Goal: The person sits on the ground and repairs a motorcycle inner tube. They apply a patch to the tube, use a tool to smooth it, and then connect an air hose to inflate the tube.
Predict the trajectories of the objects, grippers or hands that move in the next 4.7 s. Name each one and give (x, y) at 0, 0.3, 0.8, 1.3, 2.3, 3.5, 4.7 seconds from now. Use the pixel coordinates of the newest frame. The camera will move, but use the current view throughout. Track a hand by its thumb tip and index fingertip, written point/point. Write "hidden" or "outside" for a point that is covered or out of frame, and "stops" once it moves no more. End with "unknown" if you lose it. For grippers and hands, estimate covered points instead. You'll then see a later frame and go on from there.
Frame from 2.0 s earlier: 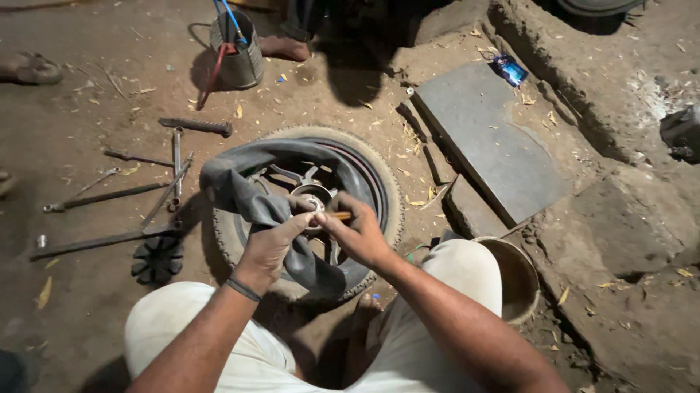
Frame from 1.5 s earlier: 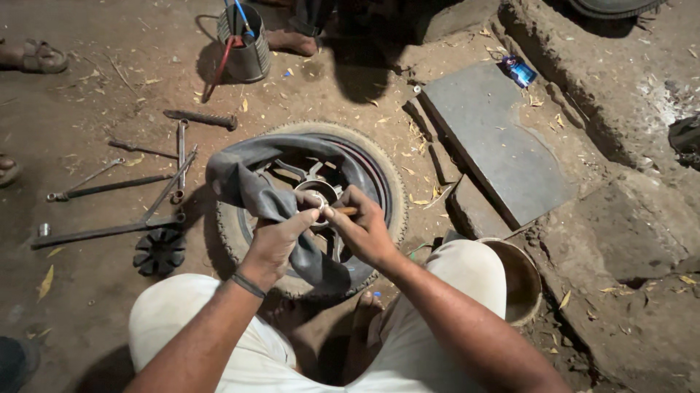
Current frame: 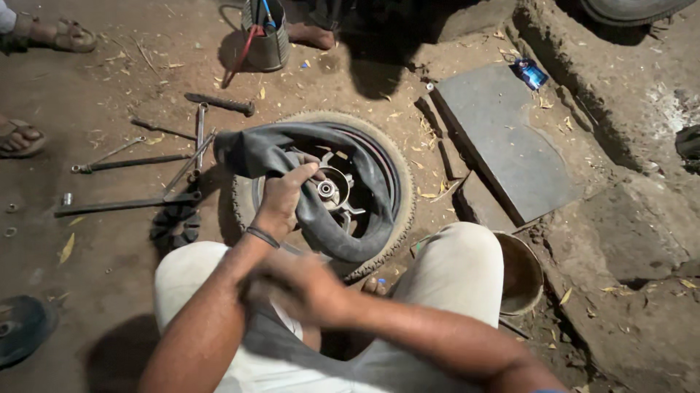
grey rubber inner tube: (273, 162) (274, 160) (272, 162) (275, 161) (280, 171) (283, 217) (265, 121)
left hand: (312, 165)/(315, 163) (313, 166)/(317, 163) (308, 168)/(311, 164) (314, 168)/(316, 165) (313, 175)/(317, 175) (334, 251)/(333, 250) (375, 65)/(343, 88)
right hand: (250, 304)/(241, 293) (257, 297)/(258, 284) (254, 336)/(247, 320) outside/(250, 384) (419, 308)/(424, 309) (369, 271)/(375, 270) (451, 231)/(470, 247)

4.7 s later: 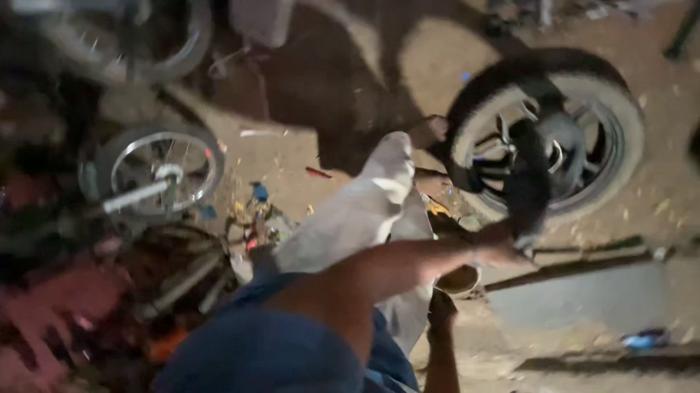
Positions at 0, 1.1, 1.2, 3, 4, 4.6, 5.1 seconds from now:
grey rubber inner tube: (529, 180) (689, 67) outside outside hidden hidden outside
left hand: (539, 266)/(542, 236) (660, 136)/(681, 141) outside outside unknown
right hand: (442, 274)/(434, 279) (559, 313)/(552, 311) (611, 291)/(598, 287) outside unknown

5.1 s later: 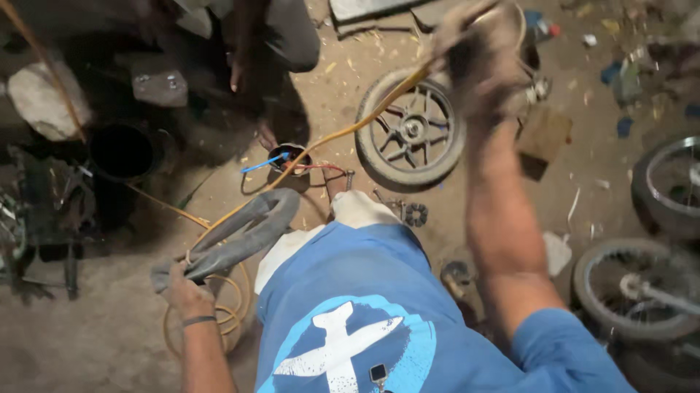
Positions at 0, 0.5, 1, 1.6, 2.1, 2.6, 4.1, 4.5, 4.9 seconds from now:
grey rubber inner tube: (232, 240) (152, 246) (140, 259) (171, 214) (158, 199) (195, 142) (339, 52) (341, 40) (363, 24)
orange air hose: (312, 147) (258, 163) (194, 328) (181, 275) (191, 276) (202, 267) (218, 256) stops
left hand: (179, 255)/(177, 254) (189, 277)/(164, 265) (188, 249)/(182, 230) (221, 209)/(214, 201) (238, 198)/(211, 187) (280, 188)/(231, 186) (373, 144)/(330, 103) (374, 144)/(332, 102) (388, 136)/(348, 92)
right hand: (496, 44)/(478, 18) outside (246, 209)/(257, 213) (241, 207)/(243, 210) (245, 206)/(252, 215) (272, 201)/(265, 211) (336, 161)/(318, 154) (337, 161)/(319, 151) (348, 141)/(333, 136)

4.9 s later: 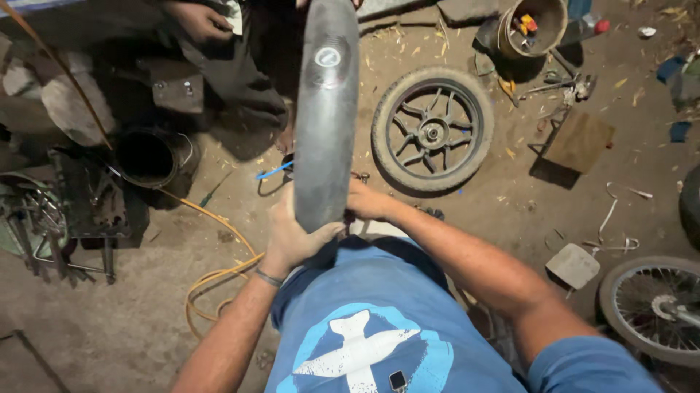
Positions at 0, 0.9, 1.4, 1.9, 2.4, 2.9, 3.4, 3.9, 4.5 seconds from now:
grey rubber inner tube: (326, 120) (348, 103) (404, 88) (409, 52) outside outside outside outside hidden
orange air hose: (227, 271) (198, 204) (198, 204) (198, 204) (198, 204) (198, 204) hidden hidden hidden
left hand: (345, 224)/(313, 179) (371, 197)/(333, 155) (385, 203)/(366, 158) (391, 101)/(390, 56) (364, 11)/outside outside outside outside unknown
right hand: (327, 200)/(314, 191) (412, 110)/(385, 113) (408, 148)/(428, 92) (373, 155)/(431, 94) (348, 67)/(416, 5) outside outside outside outside

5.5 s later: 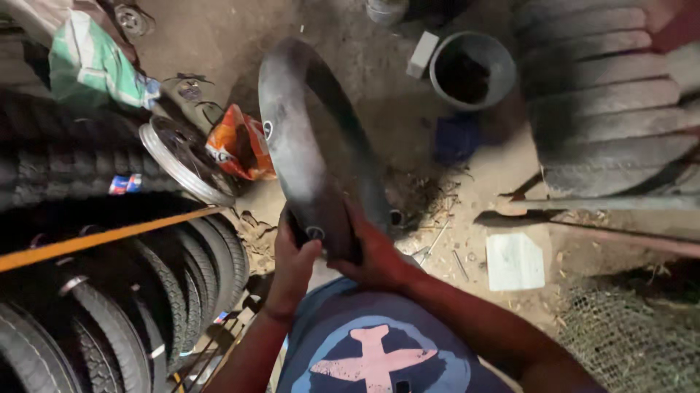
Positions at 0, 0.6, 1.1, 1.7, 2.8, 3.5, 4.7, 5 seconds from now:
grey rubber inner tube: (306, 158) outside outside outside outside outside outside outside
left hand: (318, 241)/(303, 197) (258, 29)/(255, 8) outside outside outside outside outside outside
right hand: (334, 265)/(348, 200) (291, 37)/outside outside outside outside outside outside outside

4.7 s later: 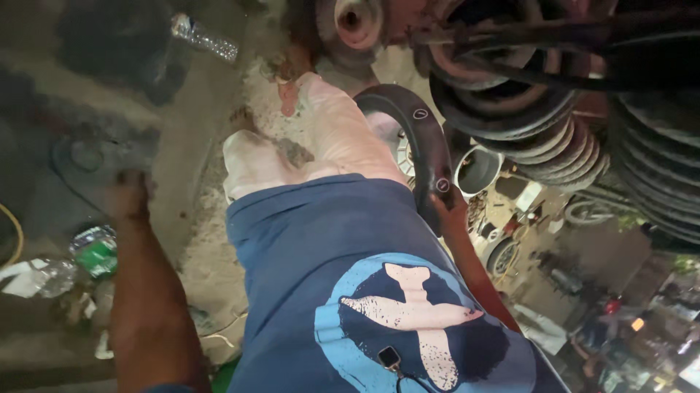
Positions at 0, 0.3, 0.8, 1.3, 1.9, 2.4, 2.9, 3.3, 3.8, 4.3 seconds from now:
grey rubber inner tube: (427, 147) (436, 156) (424, 159) (416, 153) (415, 153) (417, 153) (436, 99) outside outside outside
left hand: (147, 156)/(148, 152) (159, 170)/(163, 177) (183, 132)/(184, 133) (162, 161)/(162, 159) (173, 144)/(170, 143) (185, 176)/(185, 183) (286, 7)/(270, 3) outside outside outside
right hand: (431, 197)/(439, 183) (432, 211)/(444, 198) (426, 211)/(439, 197) (416, 201)/(427, 191) (411, 204)/(424, 195) (413, 201)/(427, 190) (433, 135)/(445, 130) outside outside outside

